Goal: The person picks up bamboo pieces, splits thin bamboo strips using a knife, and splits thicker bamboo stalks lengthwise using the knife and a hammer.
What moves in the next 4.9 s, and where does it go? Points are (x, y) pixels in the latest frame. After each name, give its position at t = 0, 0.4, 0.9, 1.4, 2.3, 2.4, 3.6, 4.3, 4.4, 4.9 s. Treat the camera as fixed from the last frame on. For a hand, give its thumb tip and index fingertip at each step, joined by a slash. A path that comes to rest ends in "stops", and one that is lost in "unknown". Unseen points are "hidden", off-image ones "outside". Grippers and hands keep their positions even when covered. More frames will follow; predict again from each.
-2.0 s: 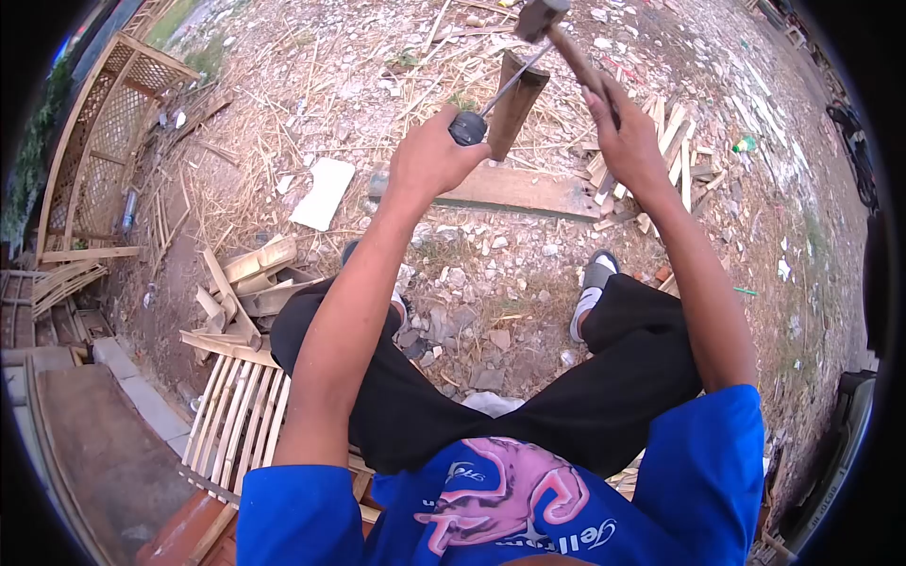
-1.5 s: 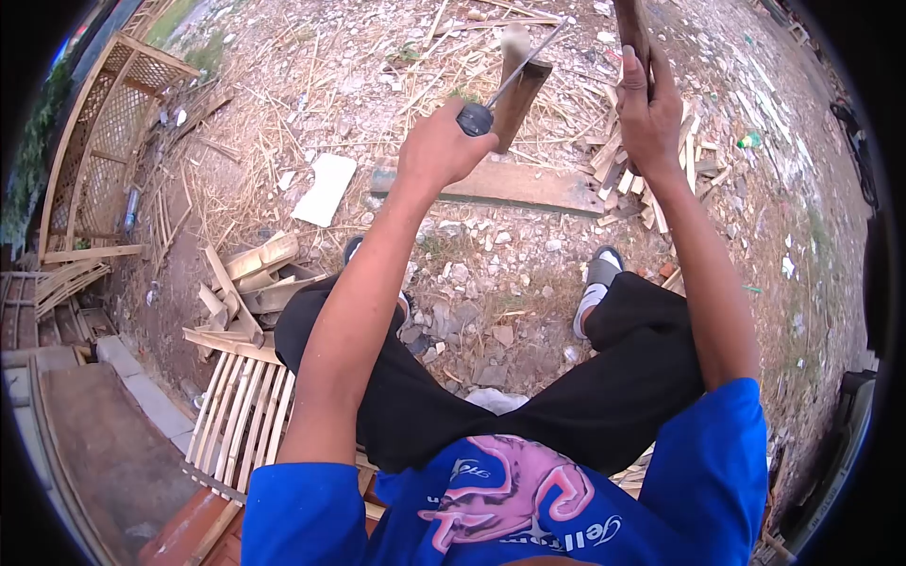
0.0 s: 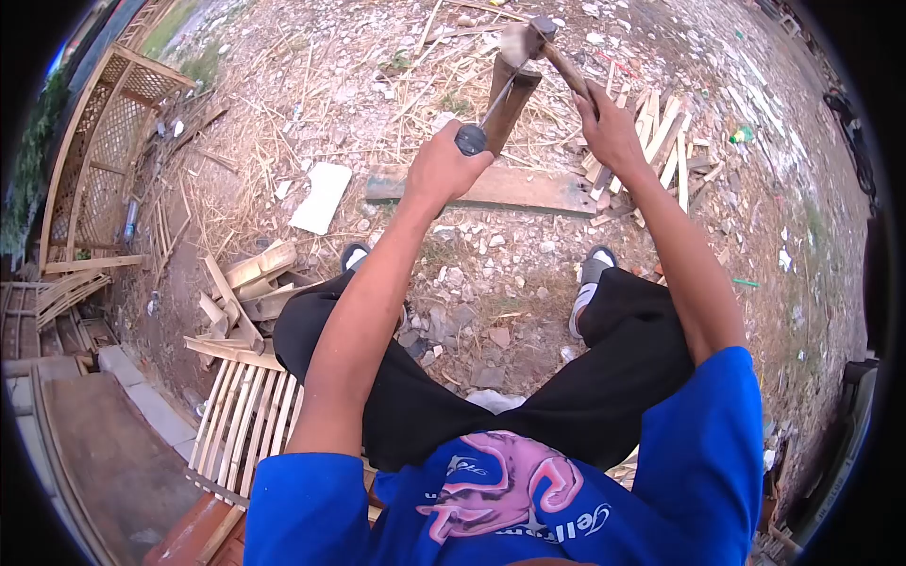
hammer with wooden handle: (565, 68) (610, 27) (596, 27) (588, 114) (523, 300) stops
long knife with black handle: (491, 110) (492, 109) (490, 141) (480, 121) (469, 121) (488, 123) (508, 163) (495, 170) (491, 171) (473, 180)
thick brown bamboo piece: (507, 108) (507, 108) (507, 108) (500, 108) (442, 99) (450, 110) (469, 153) (467, 149) (463, 150) (451, 153)
left hand: (486, 158)/(465, 146) (486, 156)/(464, 142) (499, 168)/(476, 148) (479, 160)/(465, 154) (477, 129)/(474, 150) (470, 138)/(495, 136) (471, 102)/(456, 70) (464, 74)/(448, 70) (457, 77)/(443, 76) (438, 82)/(427, 76)
right hand: (579, 97)/(586, 80) (600, 53)/(608, 36) (592, 46)/(600, 33) (603, 140)/(613, 133) (539, 148)/(500, 166) (507, 149)/(488, 164) (521, 248)/(526, 213) (511, 236)/(516, 203) (506, 235)/(513, 202) (487, 238)/(500, 207)

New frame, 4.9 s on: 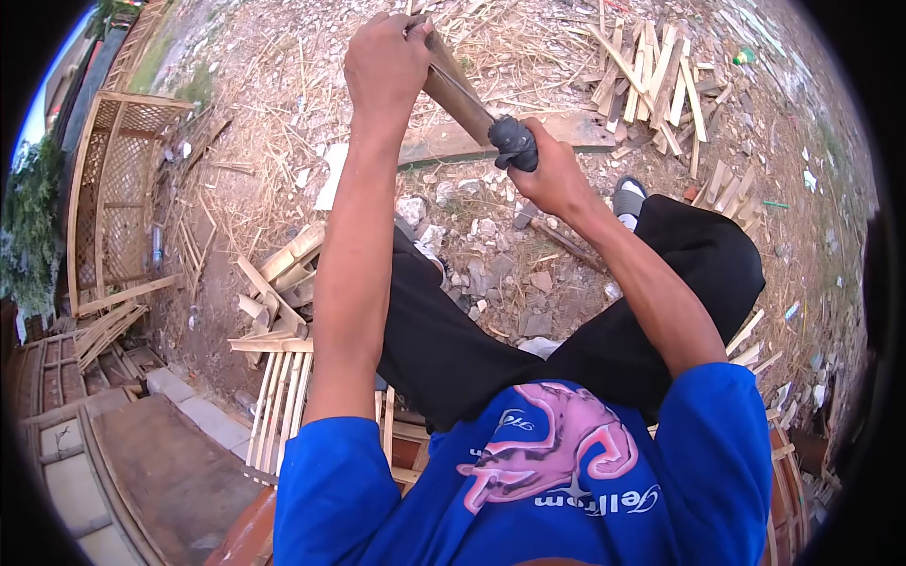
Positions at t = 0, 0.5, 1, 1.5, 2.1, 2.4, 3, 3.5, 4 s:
hammer with wooden handle: (556, 236) (556, 236) (556, 236) (548, 227) (547, 231) (544, 239) (536, 221) (576, 6) outside
long knife with black handle: (481, 110) (497, 117) (475, 104) (429, 64) (413, 62) (412, 59) (424, 50) (419, 56) (423, 60)
thick brown bamboo piece: (453, 88) (463, 90) (485, 63) (471, 56) (470, 49) (467, 48) (470, 49) (462, 57) (461, 56)
left hand: (425, 25)/(414, 23) (447, 34)/(429, 23) (476, 95)/(427, 74) (435, 125)/(418, 119) (412, 111)/(401, 109) stops
right hand: (506, 164)/(513, 132) (513, 171)/(519, 146) (465, 188)/(493, 138) (546, 214)/(555, 199) (560, 256)/(565, 234) (560, 259)/(563, 239) (539, 238)/(547, 226) (557, 16)/(571, 11) outside

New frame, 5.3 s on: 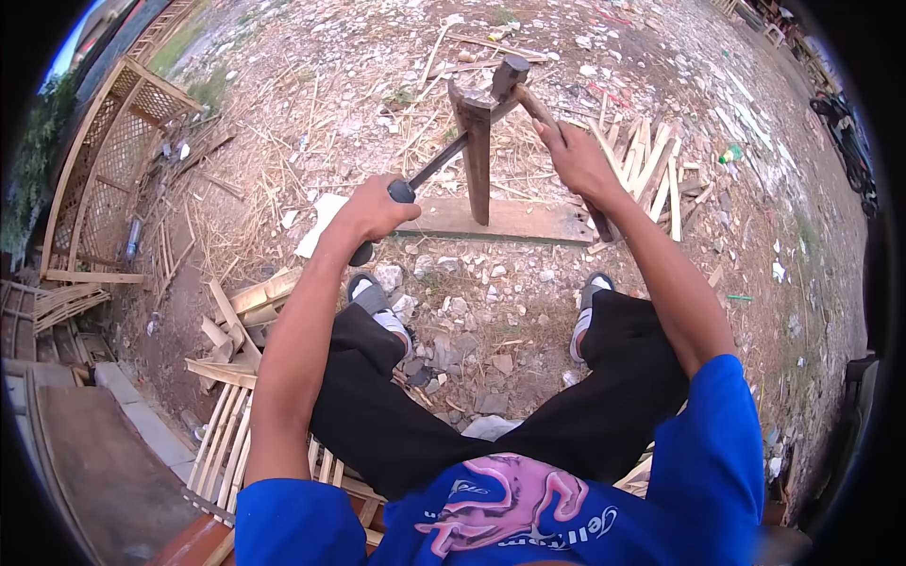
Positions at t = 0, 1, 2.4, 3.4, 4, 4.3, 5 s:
hammer with wooden handle: (544, 120) (532, 138) (590, 94) (559, 109) (561, 92) (546, 170) (552, 256)
long knife with black handle: (435, 166) (443, 176) (459, 178) (464, 181) (467, 181) (471, 186) (481, 205)
thick brown bamboo piece: (477, 156) (477, 160) (493, 146) (494, 143) (496, 134) stops
left hand: (411, 209)/(399, 202) (421, 222)/(410, 217) (445, 217)/(432, 209) (455, 216)/(442, 208) (461, 216)/(449, 212) (462, 217)/(450, 213) (499, 222)/(487, 226)
right hand: (536, 120)/(552, 140) (523, 146)/(540, 158) (581, 104)/(568, 118) (559, 120)/(568, 134) (557, 108)/(567, 120) (542, 178)/(553, 175) (551, 271)/(561, 265)

